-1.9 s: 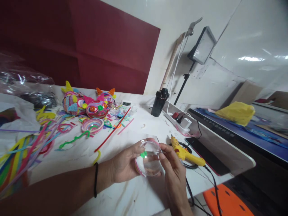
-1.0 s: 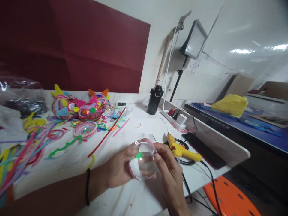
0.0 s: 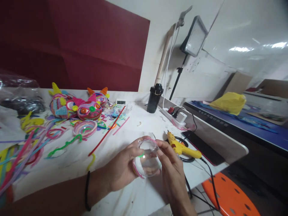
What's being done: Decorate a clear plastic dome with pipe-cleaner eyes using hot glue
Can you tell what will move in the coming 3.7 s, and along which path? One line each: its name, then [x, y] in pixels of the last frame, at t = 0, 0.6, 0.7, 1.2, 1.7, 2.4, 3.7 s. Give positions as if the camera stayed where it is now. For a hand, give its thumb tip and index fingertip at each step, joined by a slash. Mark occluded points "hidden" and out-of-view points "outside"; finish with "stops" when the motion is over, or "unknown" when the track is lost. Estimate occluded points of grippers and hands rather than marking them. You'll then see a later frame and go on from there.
clear plastic dome with pipe-cleaner eyes: [147, 158] [144, 153] [144, 153] [143, 146] [147, 152] [147, 160] [154, 169]
left hand: [144, 150]/[150, 138] [145, 143]/[147, 134] [144, 141]/[145, 133] [140, 134]/[142, 122] [138, 140]/[145, 127] [137, 139]/[146, 133] [151, 153]/[154, 142]
right hand: [158, 150]/[155, 144] [154, 143]/[150, 139] [153, 140]/[150, 137] [154, 133]/[149, 130] [162, 138]/[155, 134] [165, 148]/[160, 140] [175, 164]/[170, 153]

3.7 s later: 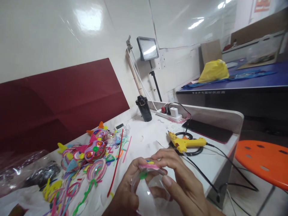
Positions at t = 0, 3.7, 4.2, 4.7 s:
clear plastic dome with pipe-cleaner eyes: [150, 188] [141, 168] [123, 160] [123, 160]
right hand: [163, 175]/[155, 167] [148, 153]/[143, 154] [130, 143]/[125, 144] [132, 144]/[125, 146]

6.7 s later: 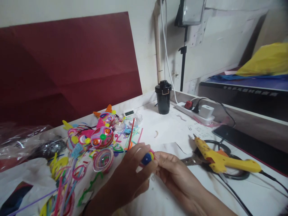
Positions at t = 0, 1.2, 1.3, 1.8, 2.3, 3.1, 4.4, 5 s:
clear plastic dome with pipe-cleaner eyes: [148, 164] [149, 164] [149, 163] [148, 162] [150, 159] [161, 155] [151, 155] [151, 157]
left hand: [143, 171]/[156, 164] [147, 172]/[153, 153] [147, 172]/[152, 154] [146, 172]/[150, 156] [149, 167]/[154, 150] [160, 164]/[165, 138] [143, 175]/[150, 136] [145, 192]/[154, 143]
right hand: [154, 153]/[154, 164] [153, 154]/[149, 159] [153, 154]/[149, 159] [152, 151]/[148, 154] [157, 149]/[149, 155] [168, 144]/[160, 144] [164, 144]/[157, 147] [163, 145]/[156, 146]

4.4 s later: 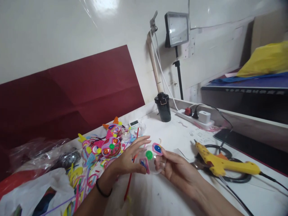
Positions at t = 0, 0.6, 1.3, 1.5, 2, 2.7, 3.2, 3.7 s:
left hand: [145, 175]/[150, 142] [149, 193]/[155, 149] [152, 188]/[155, 149] [152, 187]/[154, 150] [149, 181]/[149, 144] [149, 177]/[151, 143] [150, 179]/[151, 145] [153, 175]/[152, 144]
right hand: [160, 148]/[157, 152] [160, 150]/[156, 152] [156, 149]/[155, 152] [156, 148]/[154, 152] [159, 144]/[152, 155] [161, 153]/[159, 149] [164, 155]/[160, 154] [163, 153]/[160, 154]

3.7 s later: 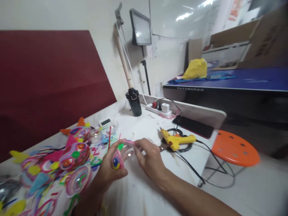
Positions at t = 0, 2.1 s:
clear plastic dome with pipe-cleaner eyes: [123, 154] [132, 160]
yellow hot glue gun: [176, 140] [157, 159]
left hand: [126, 172]/[124, 141] [139, 175]/[133, 145]
right hand: [136, 147]/[133, 148] [169, 168]/[154, 153]

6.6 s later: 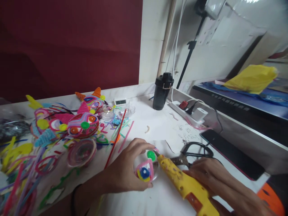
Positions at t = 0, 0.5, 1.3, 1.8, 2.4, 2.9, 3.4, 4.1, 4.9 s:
clear plastic dome with pipe-cleaner eyes: [147, 166] [147, 167] [147, 166] [147, 167] [146, 166] [146, 164] [145, 162] [144, 160] [146, 161]
yellow hot glue gun: hidden hidden [188, 189] [191, 193] [192, 196] [190, 199] [196, 203] [201, 155] [225, 167]
left hand: [148, 188]/[156, 151] [150, 191]/[156, 151] [151, 193]/[157, 151] [152, 193]/[156, 150] [150, 193]/[155, 149] [150, 193]/[153, 149] [148, 191]/[150, 147] [146, 184]/[148, 145] [151, 191]/[150, 146]

